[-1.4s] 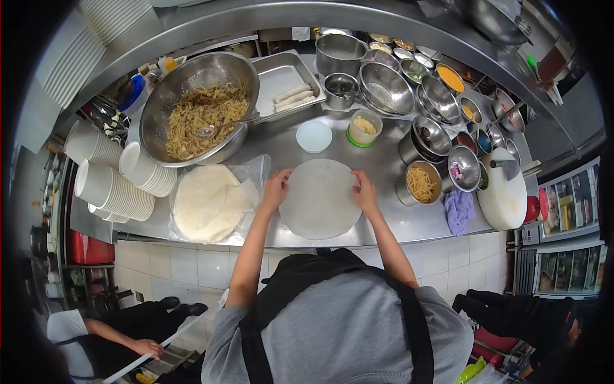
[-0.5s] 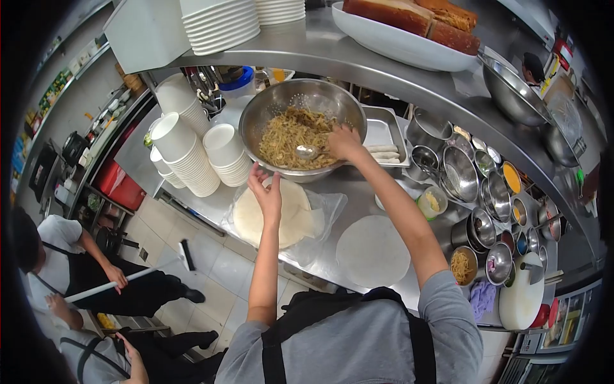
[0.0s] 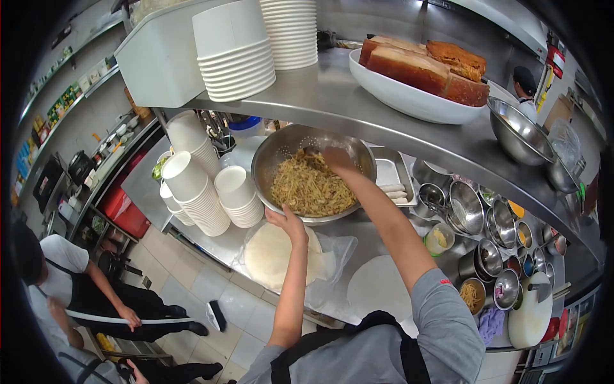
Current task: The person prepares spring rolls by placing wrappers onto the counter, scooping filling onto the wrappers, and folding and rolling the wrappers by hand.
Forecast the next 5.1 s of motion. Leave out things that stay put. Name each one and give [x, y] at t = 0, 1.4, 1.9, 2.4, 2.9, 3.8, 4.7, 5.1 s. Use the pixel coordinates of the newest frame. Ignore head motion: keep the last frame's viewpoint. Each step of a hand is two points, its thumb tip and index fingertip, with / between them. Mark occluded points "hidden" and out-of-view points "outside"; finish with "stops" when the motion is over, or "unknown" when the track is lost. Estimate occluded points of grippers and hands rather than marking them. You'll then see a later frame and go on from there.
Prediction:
metal spoon: hidden [335, 187] [333, 180] [340, 171] [407, 257] [400, 287] [345, 185] [346, 198]
portion of shredded vegetable filling: hidden hidden [303, 179] [323, 169] [396, 259] [389, 301] [384, 299] [384, 299]
left hand: [285, 205]/[264, 205] [314, 210]/[303, 196] [307, 191]/[302, 183] [308, 171]/[306, 167] [382, 263]/[384, 257] [381, 302]/[384, 295] [321, 203]/[318, 195] [320, 200]/[318, 188]
right hand: [326, 154]/[326, 155] [347, 189]/[338, 188] [347, 183]/[341, 182] [351, 175]/[346, 173] [425, 263]/[415, 258] [416, 298]/[414, 297] [361, 192]/[358, 193] [360, 200]/[355, 199]

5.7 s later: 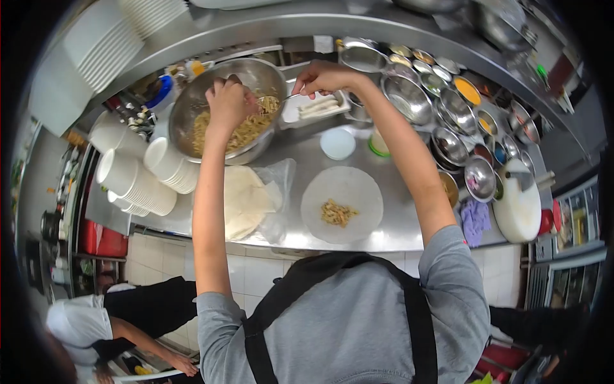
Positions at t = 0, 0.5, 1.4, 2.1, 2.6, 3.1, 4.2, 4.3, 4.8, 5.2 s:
metal spoon: [283, 99] [364, 203] [304, 118] [246, 123] [339, 149] [365, 204] [255, 128] stops
portion of shredded vegetable filling: [338, 213] [349, 212] [340, 212] [340, 212] [340, 212] [350, 212] [340, 212] stops
left hand: [255, 111]/[248, 105] [343, 207]/[344, 200] [260, 165]/[260, 156] [227, 136]/[220, 133] [314, 159]/[307, 154] [348, 214]/[352, 205] [315, 214]/[315, 210] [319, 215]/[319, 211] [327, 219]/[325, 209] [334, 223]/[332, 206]
right hand: [304, 94]/[296, 94] [378, 196]/[372, 197] [331, 116]/[323, 111] [258, 116]/[253, 116] [363, 145]/[355, 145] [383, 211]/[385, 211] [301, 137]/[299, 135] [337, 167]/[337, 164] [343, 218]/[342, 204] [344, 223]/[338, 203]

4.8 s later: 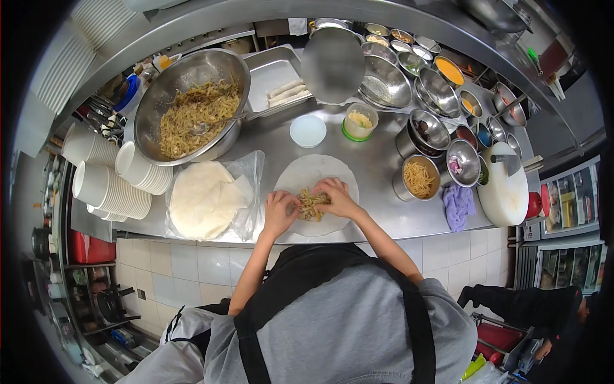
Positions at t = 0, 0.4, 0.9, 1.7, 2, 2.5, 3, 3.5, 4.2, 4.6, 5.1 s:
left hand: [300, 213]/[296, 203] [308, 215]/[304, 198] [304, 217]/[302, 206] [304, 220]/[300, 202] [300, 221]/[298, 203] [303, 216]/[299, 198] [296, 210]/[299, 203] [288, 217]/[291, 210] [277, 217]/[280, 209] [289, 214]/[294, 207] [310, 217]/[310, 210]
right hand: [316, 211]/[314, 195] [318, 215]/[310, 195] [325, 215]/[320, 197] [329, 213]/[323, 194] [332, 213]/[325, 193] [320, 210]/[310, 186] [221, 99]/[221, 94] [231, 108]/[228, 100] [290, 135]/[286, 134] [334, 200]/[333, 194] [334, 202]/[336, 199]

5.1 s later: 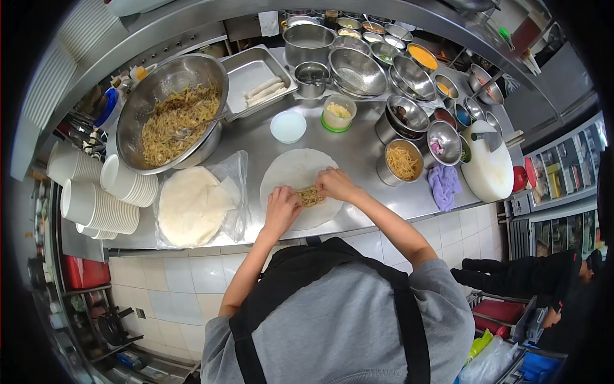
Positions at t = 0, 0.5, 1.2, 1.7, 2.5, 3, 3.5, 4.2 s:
round translucent spring roll wrapper: [302, 188] [302, 188] [300, 187] [301, 183] [302, 181] [301, 180] stops
left hand: [299, 210]/[298, 203] [299, 208]/[296, 202] [306, 226]/[304, 216] [301, 209]/[298, 206] [296, 212]/[296, 194] [293, 198]/[293, 192] [289, 188]/[287, 183] [284, 184]/[284, 177]
right hand: [321, 193]/[323, 190] [323, 195]/[324, 191] [322, 202]/[315, 188] [324, 206]/[322, 199] [325, 198]/[321, 194] [319, 191]/[317, 186] [314, 180]/[312, 175] [308, 197]/[302, 181]

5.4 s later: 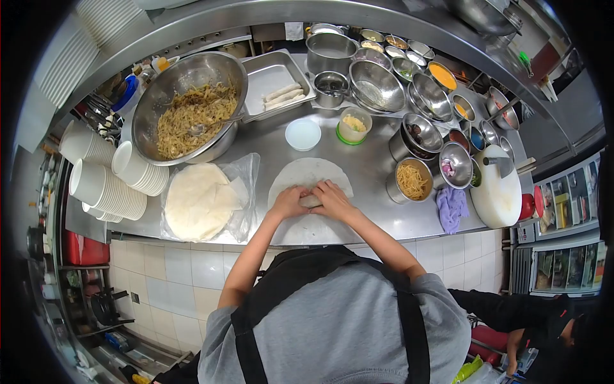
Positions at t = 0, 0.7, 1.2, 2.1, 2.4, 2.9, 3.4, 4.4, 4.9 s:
left hand: [309, 212]/[307, 194] [306, 215]/[307, 196] [308, 216]/[310, 197] [305, 202]/[303, 194] [304, 194]/[303, 192] [315, 197]/[322, 188] [317, 198]/[327, 191] [317, 198]/[313, 184] [282, 208]/[287, 192]
right hand: [315, 212]/[314, 195] [318, 212]/[315, 196] [320, 213]/[316, 196] [319, 201]/[319, 193] [317, 193]/[318, 187] [329, 191]/[327, 182] [335, 191]/[334, 181] [321, 197]/[318, 182] [321, 202]/[318, 185]

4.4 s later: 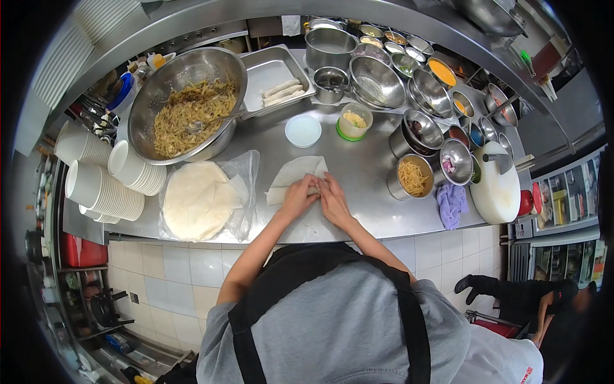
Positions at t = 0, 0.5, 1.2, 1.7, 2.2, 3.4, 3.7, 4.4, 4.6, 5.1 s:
left hand: [318, 196]/[314, 181] [283, 206]/[288, 190] [284, 200]/[275, 185] [300, 202]/[295, 186] [297, 189]/[293, 181] [294, 197]/[298, 182] [295, 197]/[298, 183] [295, 193]/[296, 181] stops
right hand: [322, 194]/[319, 179] [323, 199]/[319, 182] [325, 200]/[318, 183] [325, 197]/[317, 185] [322, 187]/[318, 180] [314, 198]/[316, 187] [313, 176]/[313, 164] [301, 154]/[297, 149] [297, 183]/[290, 177] [305, 177]/[299, 169]

